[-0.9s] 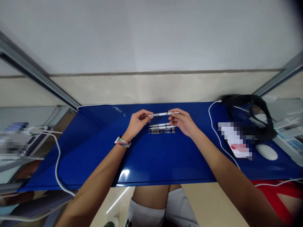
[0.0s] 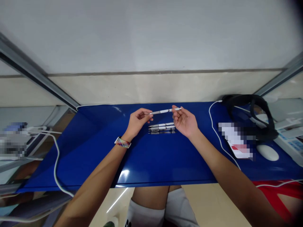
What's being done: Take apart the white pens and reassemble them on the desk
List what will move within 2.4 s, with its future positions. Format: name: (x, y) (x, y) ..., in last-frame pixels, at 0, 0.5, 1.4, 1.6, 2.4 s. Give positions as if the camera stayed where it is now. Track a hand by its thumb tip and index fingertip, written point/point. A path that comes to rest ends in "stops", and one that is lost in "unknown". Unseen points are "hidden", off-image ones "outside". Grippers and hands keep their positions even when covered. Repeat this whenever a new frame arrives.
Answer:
white pen: (165, 111) (165, 113) (165, 111) (166, 110) (163, 118)
right hand: (179, 107)/(174, 106) (179, 107)/(176, 107) (180, 107)/(176, 105) (181, 106)/(176, 105) (170, 116)/(168, 117)

